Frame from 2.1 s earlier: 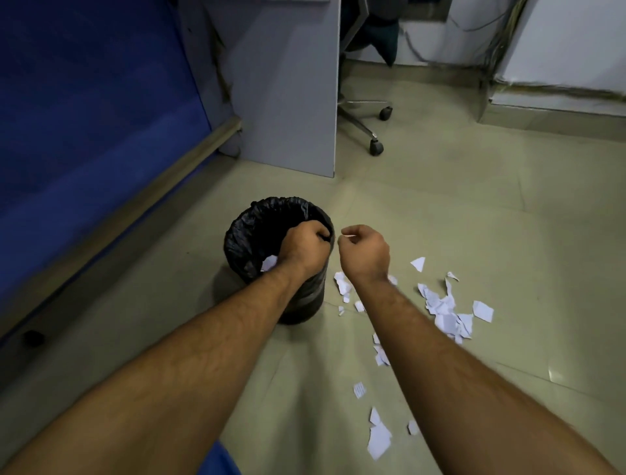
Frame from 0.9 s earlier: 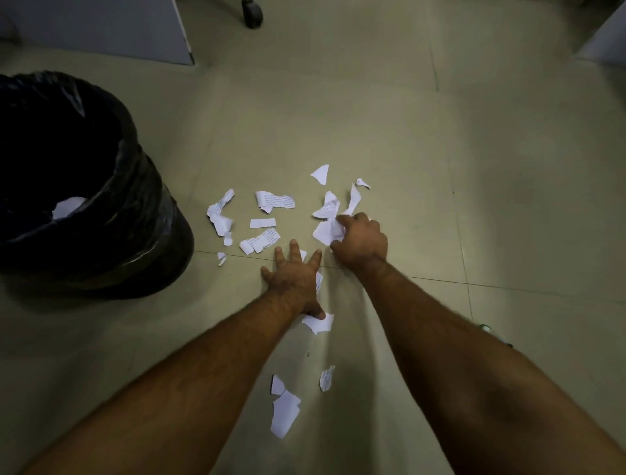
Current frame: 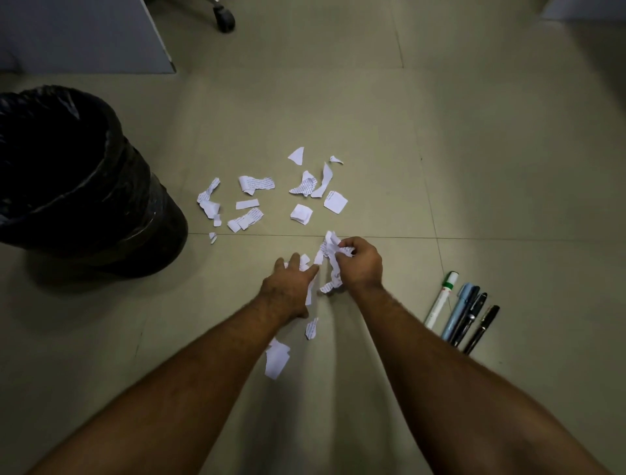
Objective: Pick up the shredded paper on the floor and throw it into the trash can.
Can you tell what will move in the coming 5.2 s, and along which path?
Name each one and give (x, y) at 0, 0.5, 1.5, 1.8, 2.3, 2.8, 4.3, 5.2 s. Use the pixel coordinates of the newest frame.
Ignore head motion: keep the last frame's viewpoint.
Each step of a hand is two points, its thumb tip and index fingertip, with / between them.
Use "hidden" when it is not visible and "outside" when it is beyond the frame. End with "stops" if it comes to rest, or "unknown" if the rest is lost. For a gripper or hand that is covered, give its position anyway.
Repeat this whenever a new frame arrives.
bunch of torn white paper: (332, 261) (321, 270) (111, 170) (84, 203) (84, 203) hidden hidden hidden
handful of white paper scraps: (245, 204) (245, 204) (245, 204) (245, 204) (245, 204) (245, 204) (245, 204) (273, 220)
left hand: (310, 319)/(312, 265) (285, 285)/(291, 277) (1, 130)/(4, 115) (50, 108)/(69, 94) (310, 315)/(302, 292) (314, 299)/(310, 278) (278, 283)/(237, 275) (266, 206)/(243, 194)
right hand: (340, 254)/(339, 249) (327, 264)/(325, 260) (23, 114)/(22, 100) (98, 67)/(87, 53) (332, 275)/(333, 263) (337, 285)/(346, 266) (337, 253)/(357, 237) (334, 239)/(353, 223)

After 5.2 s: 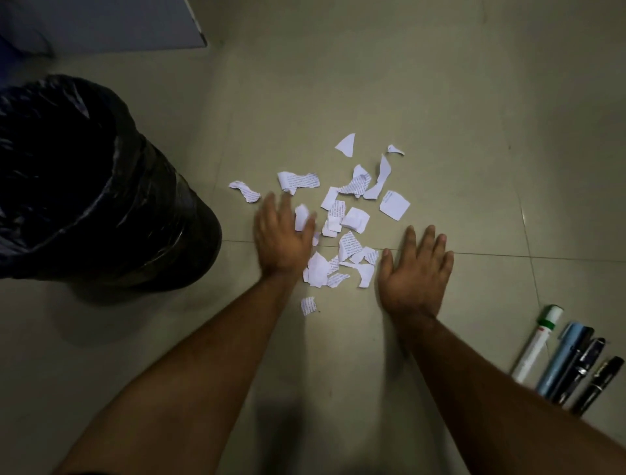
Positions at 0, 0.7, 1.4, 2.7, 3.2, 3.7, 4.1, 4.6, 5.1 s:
handful of white paper scraps: (313, 215) (343, 242) (360, 243) (314, 269) (309, 240) (29, 80) (91, 219) stops
handful of white paper scraps: (367, 184) (367, 184) (400, 213) (341, 281) (349, 248) (69, 66) (96, 214) stops
few white paper scraps: hidden hidden hidden hidden (309, 296) (309, 296) (309, 296) (309, 296) (318, 286)
left hand: (311, 213)/(284, 196) (360, 198)/(350, 180) (434, 175)/(418, 145) (311, 295)/(315, 284) (299, 263)/(300, 266) outside outside (265, 187)/(271, 167) (340, 307)/(319, 247)
right hand: (392, 253)/(417, 233) (393, 253)/(417, 232) (392, 253)/(418, 232) (345, 307)/(337, 287) (344, 266)/(338, 272) outside/(12, 87) (9, 157)/(21, 134) (300, 178)/(305, 166) (336, 275)/(333, 250)

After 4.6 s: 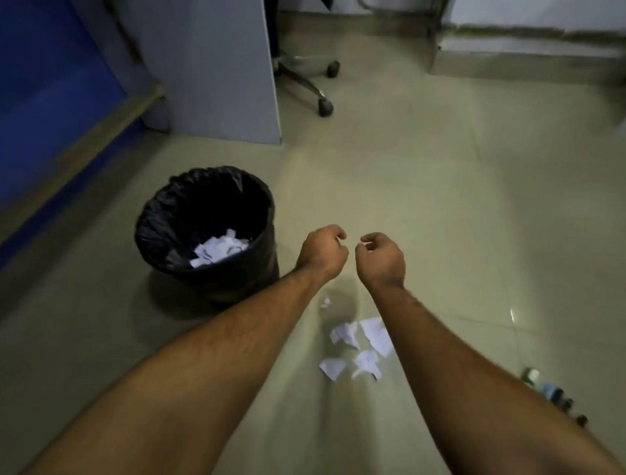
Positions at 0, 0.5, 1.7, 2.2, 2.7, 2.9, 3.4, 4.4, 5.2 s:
few white paper scraps: (344, 334) (353, 328) (343, 345) (351, 344) (339, 346) (342, 342) (233, 211) hidden hidden
few white paper scraps: (372, 348) (372, 348) (368, 346) (361, 343) (379, 347) (382, 333) (266, 207) hidden hidden
left hand: (340, 248)/(343, 237) (370, 346)/(356, 298) (332, 385)/(361, 341) (357, 350)/(352, 340) (342, 340)/(341, 338) (342, 326)/(346, 324) (234, 198)/(236, 197) (327, 319)/(326, 303) (327, 397)/(313, 329)
right hand: (362, 246)/(364, 239) (369, 320)/(366, 302) (369, 373)/(363, 332) (358, 339)/(353, 323) (380, 343)/(379, 348) (378, 329)/(377, 330) (260, 198)/(265, 208) (347, 307)/(345, 300) (343, 345)/(338, 345)

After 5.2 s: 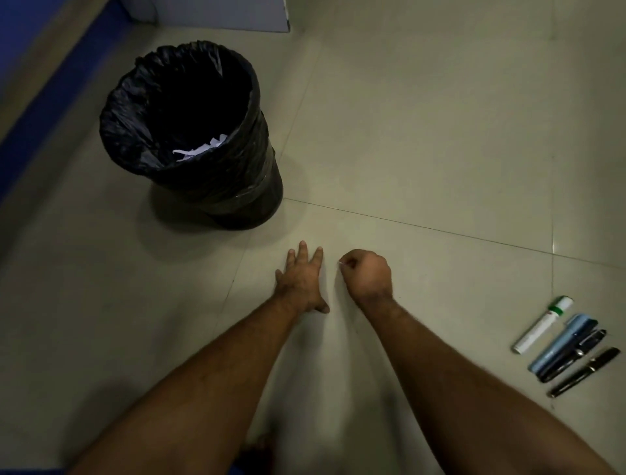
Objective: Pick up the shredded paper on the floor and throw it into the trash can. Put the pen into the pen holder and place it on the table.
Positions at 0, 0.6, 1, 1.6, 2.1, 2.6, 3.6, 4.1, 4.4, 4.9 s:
black trash can with liner: (192, 133) (199, 133) (212, 136) (149, 159) (166, 187) stops
tiny white paper scrap: (341, 262) (192, 134) hidden hidden hidden hidden hidden hidden hidden hidden
left hand: (327, 311)/(317, 246) (206, 174)/(191, 184) (191, 169)/(162, 164) (92, 199)/(69, 178) unknown
right hand: (346, 263)/(342, 262) (216, 136)/(219, 137) (196, 140)/(207, 113) (100, 154)/(118, 145) unknown

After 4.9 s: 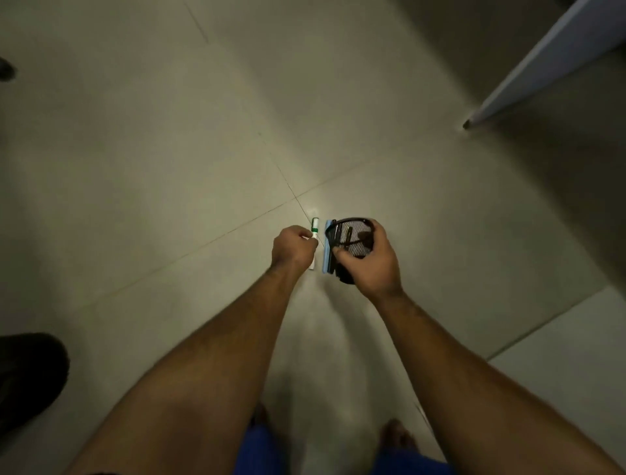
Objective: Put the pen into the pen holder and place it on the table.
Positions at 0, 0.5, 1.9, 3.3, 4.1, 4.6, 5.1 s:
black mesh pen holder: (353, 249) (335, 229) (368, 218) (379, 219) (381, 219) (382, 218) (386, 226)
white marker with green cap: (314, 242) (314, 242) (356, 201) (368, 192) (371, 195) stops
light blue pen: (328, 246) (328, 246) (328, 246) (388, 204) (389, 202) (387, 201) (396, 209)
slim black pen: (333, 247) (333, 247) (333, 247) (333, 251) (368, 193) (380, 205) (389, 214)
left hand: (313, 242)/(313, 238) (318, 233)/(312, 223) (327, 232)/(322, 229) (338, 226)/(335, 225) (369, 180)/(364, 176) (381, 199)/(379, 198) (340, 246)/(337, 240)
right hand: (336, 250)/(353, 227) (323, 232)/(340, 208) (353, 222)/(380, 200) (363, 221)/(396, 204) (365, 221)/(396, 202) (363, 222)/(393, 203) (369, 227)/(402, 210)

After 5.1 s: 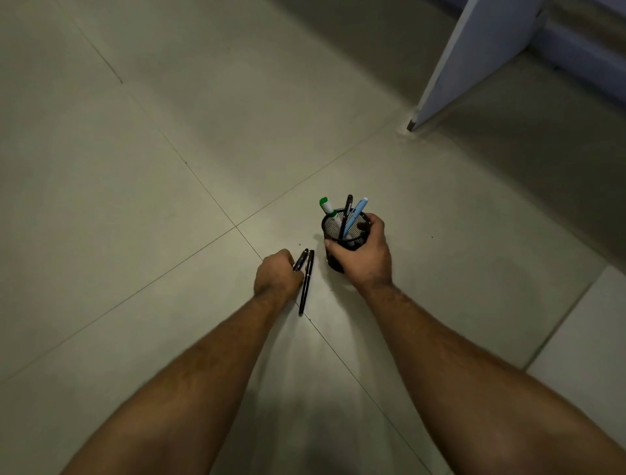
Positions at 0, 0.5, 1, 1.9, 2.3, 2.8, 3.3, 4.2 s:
black mesh pen holder: (346, 237) (336, 227) (347, 223) (339, 228) (335, 221) outside hidden hidden
white marker with green cap: (330, 212) (320, 197) (331, 192) (322, 192) (318, 192) outside hidden hidden
light blue pen: (355, 216) (345, 207) (364, 195) (353, 199) (351, 192) outside hidden hidden
slim black pen: (345, 217) (336, 207) (349, 202) (340, 209) (335, 199) outside hidden hidden
thick black pen with silver trim: (296, 269) (308, 177) (356, 208) (346, 213) (340, 204) outside hidden hidden
black pen with gold band: (306, 282) (306, 282) (306, 282) (317, 190) (319, 212) outside hidden hidden
left hand: (297, 275)/(292, 268) (313, 176)/(304, 172) (312, 212)/(314, 210) (318, 187)/(310, 181) (309, 211)/(314, 201) (185, 18)/outside unknown
right hand: (325, 240)/(361, 215) (314, 229)/(350, 207) (327, 227)/(362, 204) (320, 234)/(352, 210) (316, 226)/(347, 203) outside unknown

